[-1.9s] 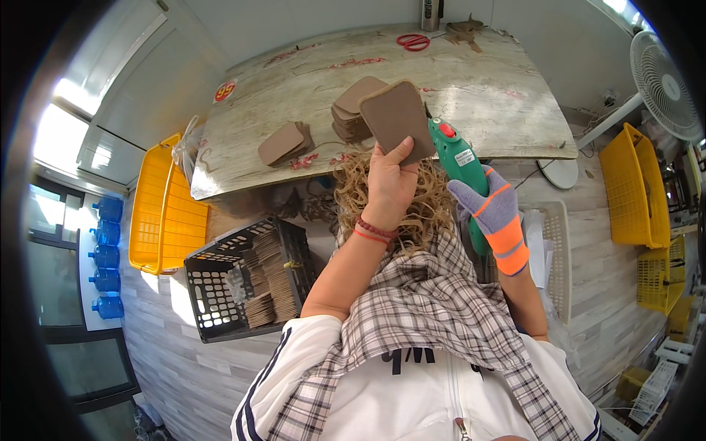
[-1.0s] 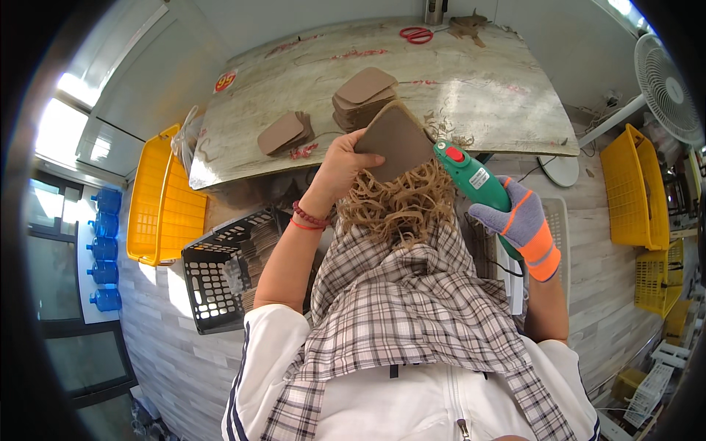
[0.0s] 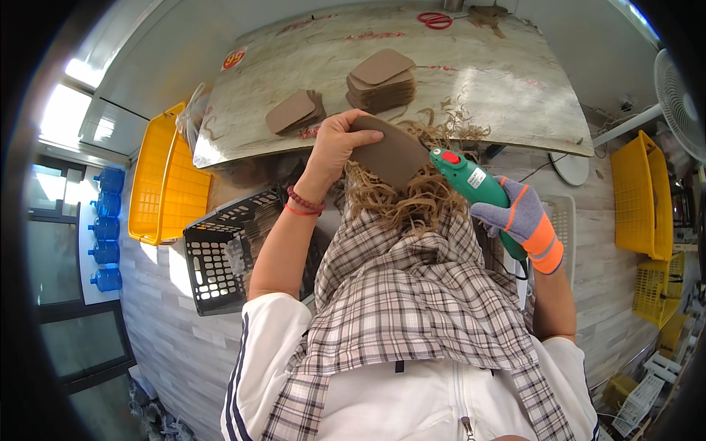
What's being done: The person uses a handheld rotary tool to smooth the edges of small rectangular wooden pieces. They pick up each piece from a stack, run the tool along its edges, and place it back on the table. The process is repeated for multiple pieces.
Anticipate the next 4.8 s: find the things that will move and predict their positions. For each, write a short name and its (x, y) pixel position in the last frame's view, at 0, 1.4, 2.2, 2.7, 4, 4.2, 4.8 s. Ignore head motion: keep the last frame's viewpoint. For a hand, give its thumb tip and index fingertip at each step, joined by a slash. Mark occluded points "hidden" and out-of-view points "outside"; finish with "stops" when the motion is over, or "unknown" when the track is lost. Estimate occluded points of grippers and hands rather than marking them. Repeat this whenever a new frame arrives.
green handheld rotary cutter: (474, 185) (469, 181) (465, 152) (477, 146) (476, 174) (471, 180) (450, 184)
brown rounded rectangular piece: (388, 151) (289, 109) stops
brown rounded rectangular piece: (382, 66) (388, 69) (381, 69) (414, 90) (397, 154) (377, 149) (383, 179)
left hand: (380, 135)/(380, 125) (383, 75)/(360, 59) (387, 83)/(375, 74) (417, 106)/(407, 94) (386, 153)/(385, 139) (370, 137)/(367, 126) (390, 166)/(393, 153)
right hand: (471, 210)/(479, 194) (462, 197)/(471, 189) (454, 171)/(467, 164) (462, 162)/(474, 156) (469, 198)/(478, 183) (467, 205)/(476, 191) (447, 209)/(456, 189)

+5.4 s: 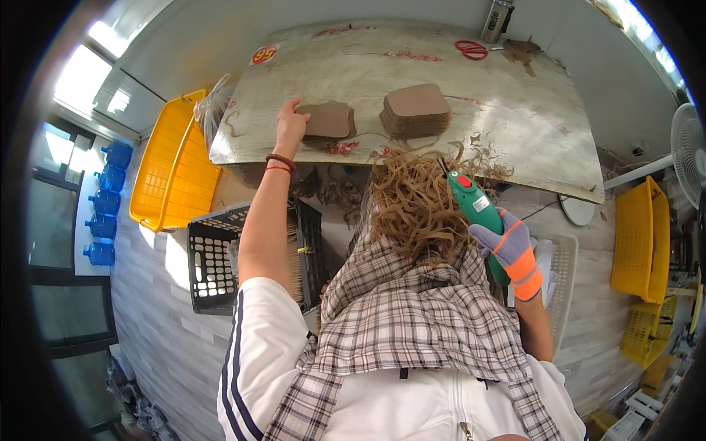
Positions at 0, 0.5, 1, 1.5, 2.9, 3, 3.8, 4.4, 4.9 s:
green handheld rotary cutter: (478, 209) (487, 217) (497, 206) (498, 197) (498, 215) (496, 213) (476, 224) (469, 208) (480, 215)
brown rounded rectangular piece: (416, 100) (425, 102) (433, 100) (453, 116) (443, 190) (439, 191) (411, 195) (340, 132) (323, 119)
left hand: (312, 110)/(306, 97) (405, 108)/(395, 86) (413, 105)/(404, 94) (443, 126)/(430, 111) (421, 193)/(430, 172) (417, 196)/(427, 175) (405, 179)/(407, 173) (330, 128)/(329, 111) (397, 101)/(385, 78)
right hand: (473, 228)/(481, 218) (479, 233)/(488, 225) (486, 223)/(495, 214) (484, 213)/(495, 208) (490, 237)/(498, 221) (488, 236)/(495, 221) (473, 251)/(481, 230) (461, 228)/(469, 215) (473, 234)/(482, 224)

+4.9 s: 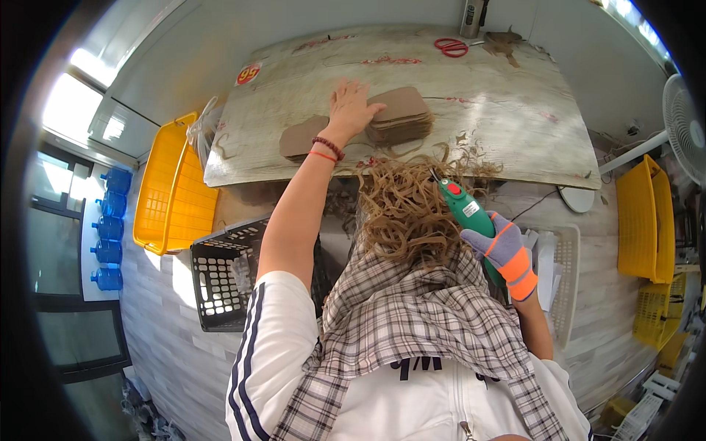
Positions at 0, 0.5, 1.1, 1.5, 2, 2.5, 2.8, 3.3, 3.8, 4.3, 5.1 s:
green handheld rotary cutter: (469, 215) (480, 213) (482, 195) (493, 187) (507, 199) (489, 214) (482, 209) (473, 223) (450, 216) (469, 210) (481, 209)
brown rounded rectangular piece: (396, 104) (390, 93) (418, 116) (441, 141) (432, 152) (417, 172) (426, 196) (389, 192) (397, 222) (309, 132) (306, 134)
left hand: (377, 109)/(363, 88) (379, 103)/(368, 93) (420, 130)/(404, 116) (443, 156)/(430, 139) (416, 163)/(414, 141) (403, 184)/(408, 158) (408, 202)/(417, 177) (379, 172)/(379, 162) (401, 203)/(405, 191) (297, 128)/(284, 111) (383, 114)/(373, 108)
right hand: (463, 235)/(473, 224) (473, 230)/(482, 221) (470, 212)/(481, 205) (478, 200)/(490, 195) (494, 220)/(502, 207) (481, 237)/(492, 217) (473, 232)/(485, 215) (470, 248)/(477, 232) (445, 239)/(456, 225) (462, 230)/(470, 218) (473, 226)/(481, 216)

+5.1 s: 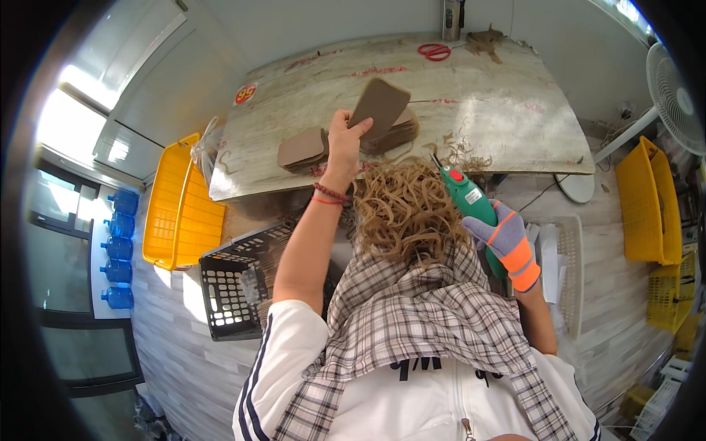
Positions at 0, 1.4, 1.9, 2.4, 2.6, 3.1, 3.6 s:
green handheld rotary cutter: (472, 203) (496, 189) (481, 198) (471, 204) (462, 208) (445, 209) (448, 197)
brown rounded rectangular piece: (378, 109) (424, 149) (420, 180) (384, 177) (379, 182) (388, 203) (299, 145)
left hand: (370, 121)/(361, 117) (416, 165)/(413, 144) (407, 191)/(413, 169) (373, 168)/(368, 158) (371, 169)/(369, 160) (386, 192)/(388, 183) (292, 145)/(287, 132)
right hand: (465, 220)/(474, 210) (487, 211)/(495, 199) (475, 220)/(484, 206) (467, 229)/(475, 215) (461, 233)/(467, 217) (444, 232)/(453, 216) (443, 216)/(453, 207)

